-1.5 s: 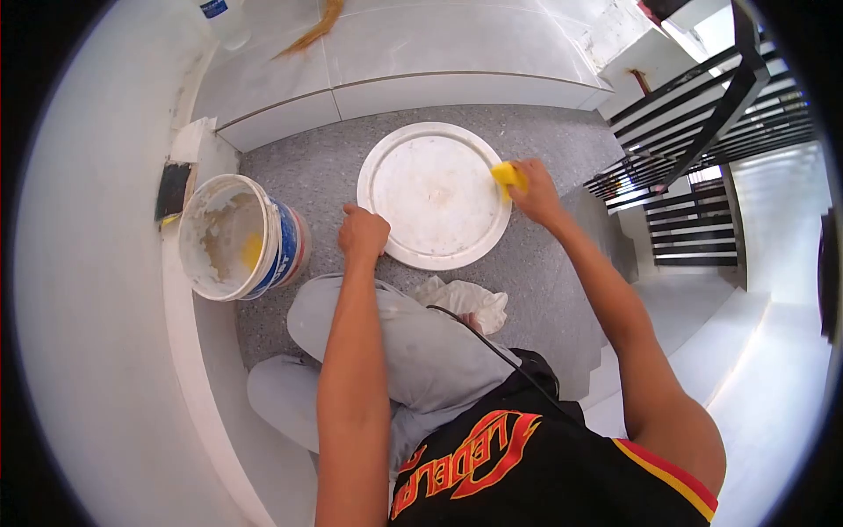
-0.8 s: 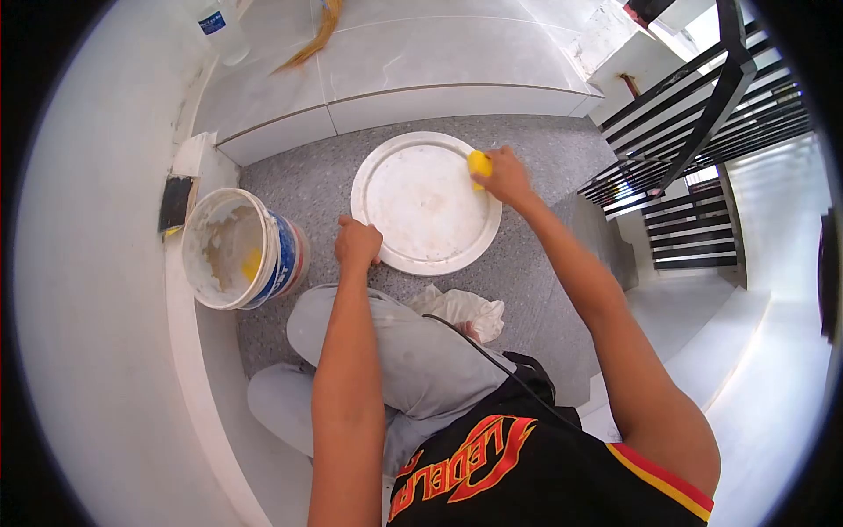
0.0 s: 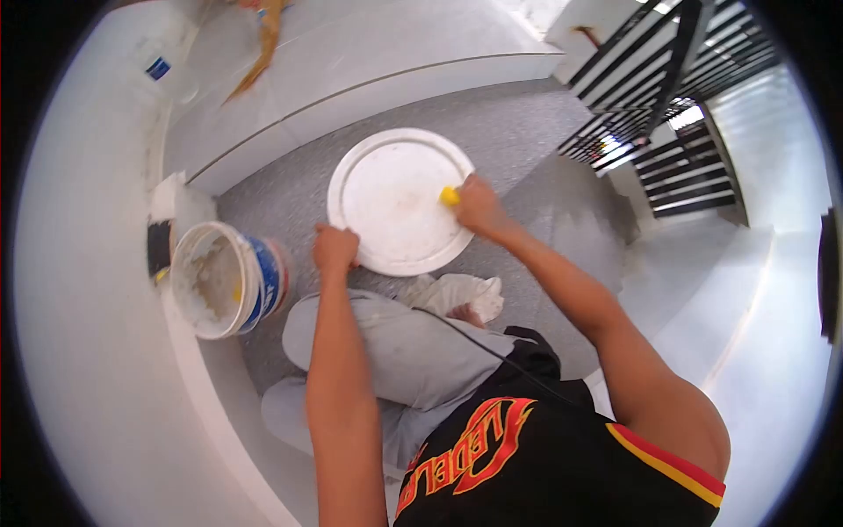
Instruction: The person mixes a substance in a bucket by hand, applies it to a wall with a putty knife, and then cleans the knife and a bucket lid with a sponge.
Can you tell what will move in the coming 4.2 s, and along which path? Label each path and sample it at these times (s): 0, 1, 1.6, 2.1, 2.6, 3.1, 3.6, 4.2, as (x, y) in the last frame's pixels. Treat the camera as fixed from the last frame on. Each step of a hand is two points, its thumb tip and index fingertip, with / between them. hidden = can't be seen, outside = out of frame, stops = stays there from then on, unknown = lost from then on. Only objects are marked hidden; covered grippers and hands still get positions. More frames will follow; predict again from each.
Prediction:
yellow sponge: (450, 196) (377, 216) (436, 241) (439, 211) (412, 232) (365, 239) (437, 218) hidden
left hand: (347, 227)/(323, 231) (344, 225)/(325, 233) (343, 227)/(324, 231) (344, 227)/(324, 233) (341, 226)/(323, 233) (342, 226)/(322, 233) (343, 228)/(324, 235) (337, 218)/(313, 202)
right hand: (461, 202)/(462, 197) (392, 215)/(375, 204) (449, 233)/(432, 237) (449, 198)/(435, 201) (422, 234)/(417, 223) (381, 231)/(365, 228) (441, 212)/(428, 215) (237, 289)/(228, 288)

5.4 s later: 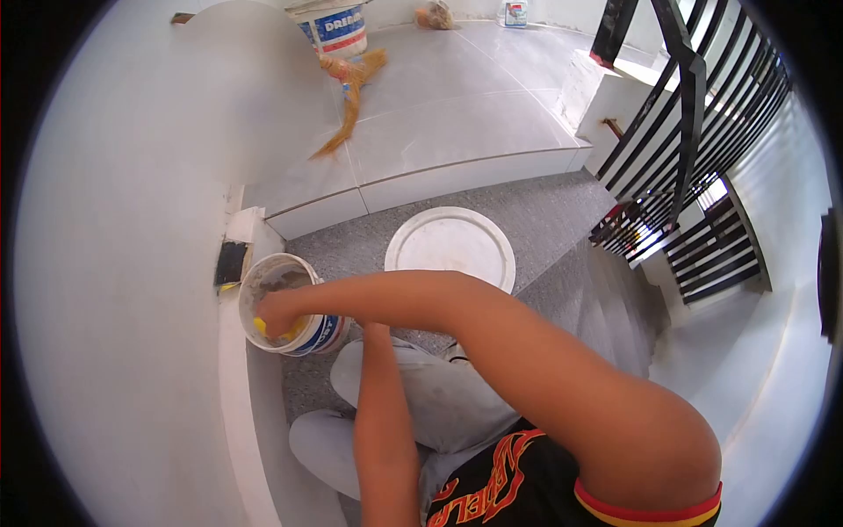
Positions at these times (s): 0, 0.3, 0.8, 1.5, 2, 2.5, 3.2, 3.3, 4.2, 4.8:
yellow sponge: (262, 324) (320, 267) (431, 320) (446, 240) (401, 246) (444, 220) (419, 271) (444, 225) (436, 222) (403, 281)
left hand: (390, 284)/(375, 272) (397, 286)/(383, 288) stops
right hand: (274, 334)/(270, 321) (324, 268)/(303, 253) (445, 320)/(435, 314) (450, 249)/(450, 243) (409, 248)/(406, 245) (446, 228)/(448, 221) (431, 263)/(426, 259) (453, 229)/(451, 223) (443, 222)/(440, 218) (413, 281)/(402, 273)

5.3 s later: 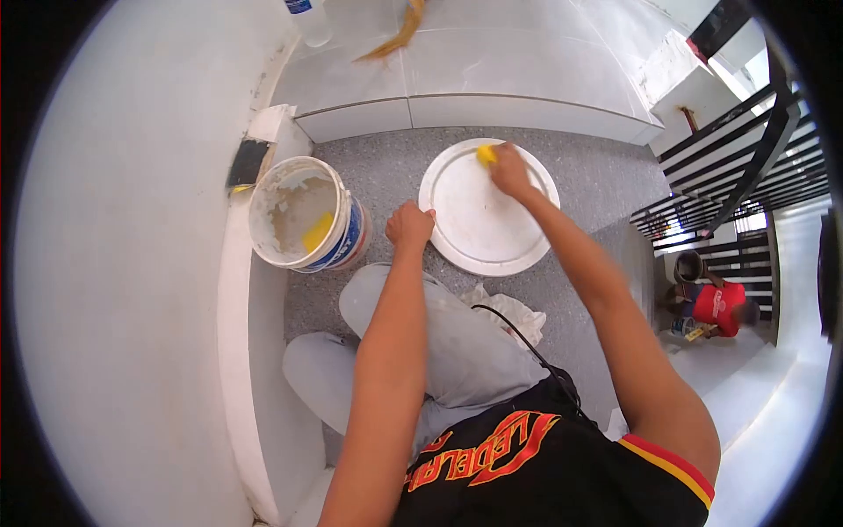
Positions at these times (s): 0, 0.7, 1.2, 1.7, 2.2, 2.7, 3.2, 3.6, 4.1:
yellow sponge: (487, 155) (531, 212) (473, 197) (508, 181) (490, 236) (453, 233) (510, 231) (529, 201) (527, 235)
right hand: (492, 160)/(491, 148) (542, 215)/(537, 206) (485, 203)/(476, 194) (515, 194)/(512, 186) (503, 235)/(495, 232) (472, 232)/(454, 226) (524, 234)/(508, 220) (541, 198)/(530, 194) (536, 249)/(541, 241)

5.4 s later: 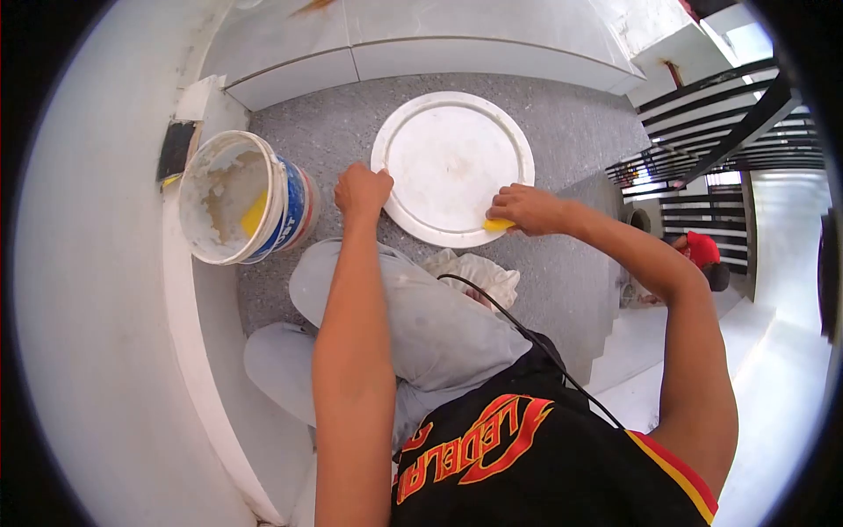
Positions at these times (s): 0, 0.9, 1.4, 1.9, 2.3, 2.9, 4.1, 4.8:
yellow sponge: (498, 223) (174, 182) (242, 203) stops
left hand: (384, 170)/(367, 175) (377, 189)/(365, 172) (280, 374)/(250, 373) (276, 379)/(250, 379) (279, 378)/(253, 378) (274, 398)/(251, 388) (204, 217)/(164, 224) (212, 218)/(175, 219)
right hand: (512, 230)/(493, 216) (211, 239)/(207, 205) (453, 202)/(454, 197) (441, 217)/(441, 213) (456, 237)/(455, 233) (458, 258)/(455, 251) (525, 275)/(526, 271) (480, 295)/(491, 285)

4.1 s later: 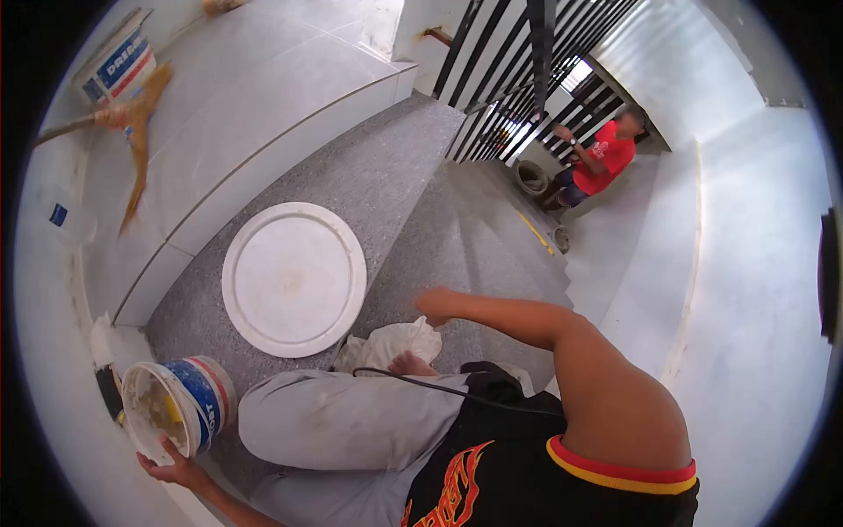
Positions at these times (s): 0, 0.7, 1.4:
white cloth rag: (391, 344) (365, 372) (370, 392)
right hand: (429, 315)/(429, 310) (406, 357)/(412, 340) (444, 322)/(431, 303)

